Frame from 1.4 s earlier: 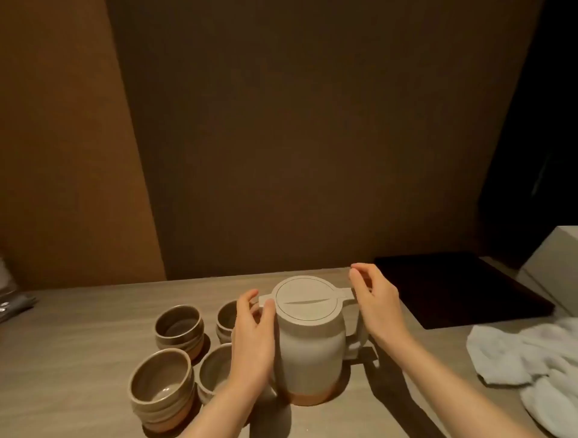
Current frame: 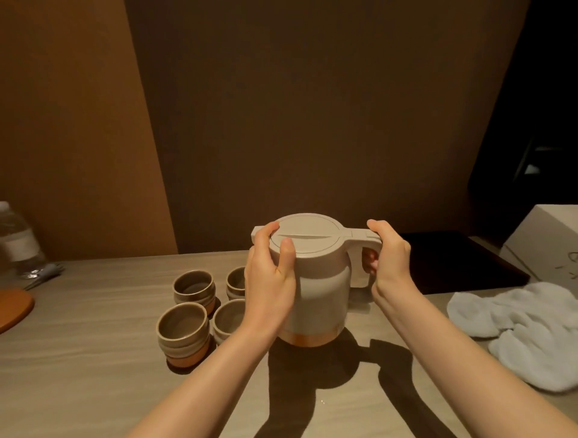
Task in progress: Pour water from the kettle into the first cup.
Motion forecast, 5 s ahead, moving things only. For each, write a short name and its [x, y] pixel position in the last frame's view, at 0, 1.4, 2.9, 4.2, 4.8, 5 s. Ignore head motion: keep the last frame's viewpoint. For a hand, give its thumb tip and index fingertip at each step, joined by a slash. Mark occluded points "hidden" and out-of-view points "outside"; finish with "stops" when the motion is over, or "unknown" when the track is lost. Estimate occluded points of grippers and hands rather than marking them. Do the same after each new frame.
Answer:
white kettle with orange base: [311, 280] [334, 325] [333, 342] [332, 355] [334, 350] [335, 350]
ribbed ceramic cup: [229, 321] [237, 326] [243, 306] [244, 320] stops
left hand: [289, 235]/[281, 219] [267, 336]/[214, 327] [260, 340]/[232, 280] [259, 357]/[228, 291] [264, 357]/[228, 292] [266, 358]/[229, 292]
right hand: [368, 221]/[364, 242] [395, 253]/[394, 274] [386, 256]/[393, 283] [368, 261]/[373, 285] [370, 256]/[373, 280] [371, 255]/[375, 281]

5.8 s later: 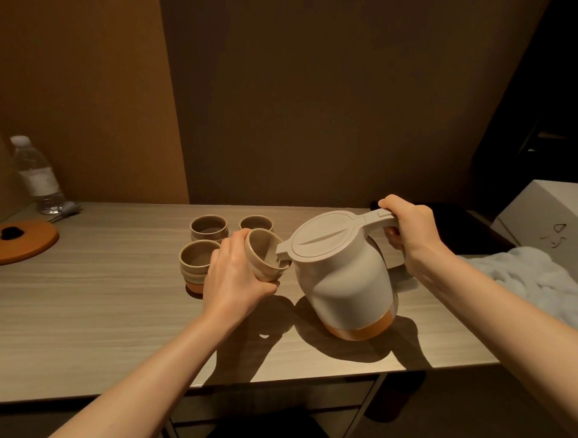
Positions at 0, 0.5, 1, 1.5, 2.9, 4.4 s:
ribbed ceramic cup: [263, 256] [265, 259] [264, 263] [264, 265] [265, 268] [265, 260]
left hand: [281, 284]/[251, 230] [284, 286]/[251, 233] [285, 290]/[250, 238] [286, 292]/[250, 242] [289, 293]/[250, 247] [293, 282]/[252, 241]

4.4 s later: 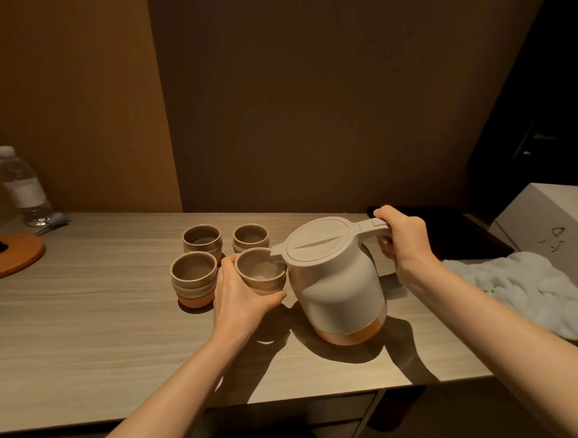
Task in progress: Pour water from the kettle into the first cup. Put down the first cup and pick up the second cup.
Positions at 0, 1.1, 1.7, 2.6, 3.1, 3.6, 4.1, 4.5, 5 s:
white kettle with orange base: [335, 281] [335, 273] [336, 273] [318, 289] [312, 288] [317, 286] [316, 283] [320, 278] [331, 289]
ribbed ceramic cup: [260, 273] [263, 261] [263, 264] [248, 290] stops
ribbed ceramic cup: [194, 279] [194, 279] [194, 279] [194, 279] [194, 277] [195, 276] [197, 266] [217, 261] [239, 274]
left hand: [289, 296]/[245, 254] [282, 282]/[240, 252] [278, 290]/[237, 257] [199, 277]/[188, 261] [217, 291]/[175, 263] [219, 284]/[176, 262] [224, 276]/[181, 246] [245, 275]/[203, 236] [266, 298]/[228, 250]
right hand: [375, 210]/[377, 231] [388, 216]/[385, 234] [390, 216]/[386, 235] [374, 222]/[374, 243] [365, 223]/[362, 243] [368, 224]/[368, 245] [372, 218]/[375, 238] [383, 206]/[384, 227] [387, 211]/[388, 234]

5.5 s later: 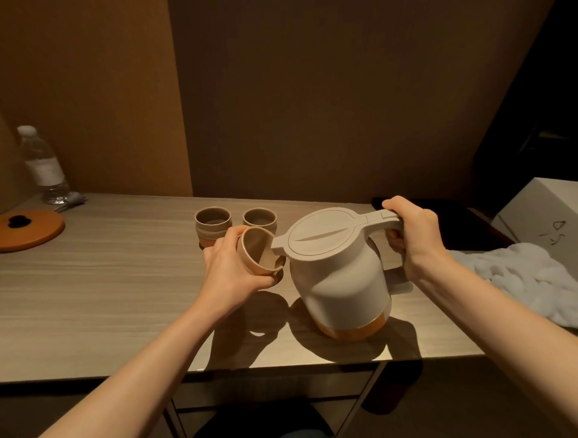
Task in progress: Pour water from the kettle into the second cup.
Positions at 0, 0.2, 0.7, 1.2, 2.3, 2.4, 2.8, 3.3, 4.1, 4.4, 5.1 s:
ribbed ceramic cup: [257, 252] [259, 254] [260, 258] [260, 258] [259, 260] [259, 261] [258, 262] [258, 263] stops
left hand: [277, 277]/[252, 228] [276, 279]/[252, 229] [278, 285]/[255, 235] [280, 286]/[255, 237] [282, 288]/[250, 239] [281, 288]/[250, 239] [282, 287]/[248, 239] [282, 290]/[248, 242] [287, 292]/[253, 245] stops
right hand: [384, 201]/[392, 222] [379, 202]/[385, 222] [371, 200]/[377, 219] [367, 195]/[371, 214] [361, 190]/[369, 207] [361, 190]/[369, 209] [359, 190]/[366, 207] [358, 190]/[365, 208] [358, 194]/[364, 212] [357, 194]/[362, 212] [355, 192]/[358, 210]

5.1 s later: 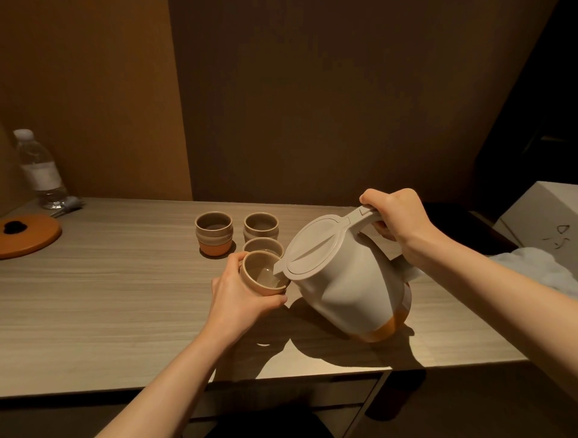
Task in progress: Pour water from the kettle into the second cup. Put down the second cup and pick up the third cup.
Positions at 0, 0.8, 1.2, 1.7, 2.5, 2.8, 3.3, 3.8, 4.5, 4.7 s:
white kettle with orange base: [346, 277] [344, 276] [341, 276] [336, 273] [332, 255] [329, 251] [329, 254] [326, 255] [338, 244] [342, 242]
ribbed ceramic cup: [263, 274] [261, 273] [259, 274] [258, 262] [242, 239] [220, 236] [213, 258] [217, 260] stops
left hand: [291, 300]/[254, 253] [292, 298]/[254, 253] [285, 297]/[250, 254] [284, 281]/[248, 241] [268, 250]/[227, 214] [245, 245]/[206, 216] [235, 263]/[195, 242] [239, 265]/[201, 243] [270, 226]/[243, 201] [279, 233]/[250, 207]
right hand: [361, 197]/[364, 216] [359, 194]/[363, 213] [360, 196]/[365, 214] [376, 197]/[381, 216] [389, 183]/[391, 204] [387, 183]/[388, 202] [380, 190]/[379, 209] [377, 192]/[378, 211] [388, 186]/[386, 202] [392, 186]/[392, 202]

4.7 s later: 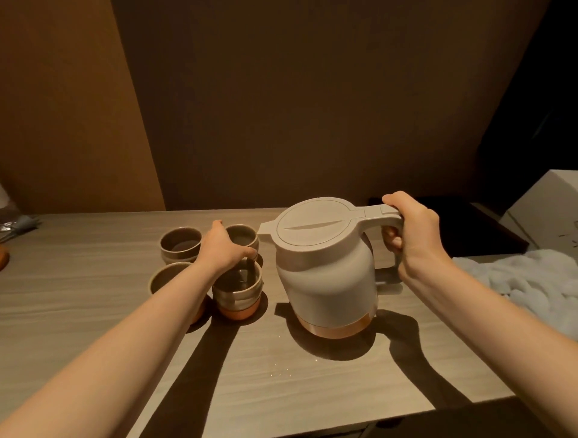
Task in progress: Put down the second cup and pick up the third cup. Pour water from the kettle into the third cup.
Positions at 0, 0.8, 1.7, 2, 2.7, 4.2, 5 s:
white kettle with orange base: [325, 267] [328, 265] [322, 287] [320, 301] [319, 323] [340, 319] [340, 320]
ribbed ceramic cup: [241, 241] [242, 240] [224, 214] [203, 262] [217, 288] [236, 306] [236, 311]
left hand: [256, 251]/[222, 220] [257, 248]/[227, 230] [251, 216]/[207, 187] [235, 270]/[193, 232] [243, 323]/[212, 260] [264, 340]/[230, 278] [264, 343]/[229, 282]
right hand: [384, 196]/[385, 217] [385, 199]/[386, 218] [402, 198]/[407, 226] [403, 205]/[411, 237] [380, 223]/[388, 257] [354, 211]/[363, 238] [345, 210]/[353, 238]

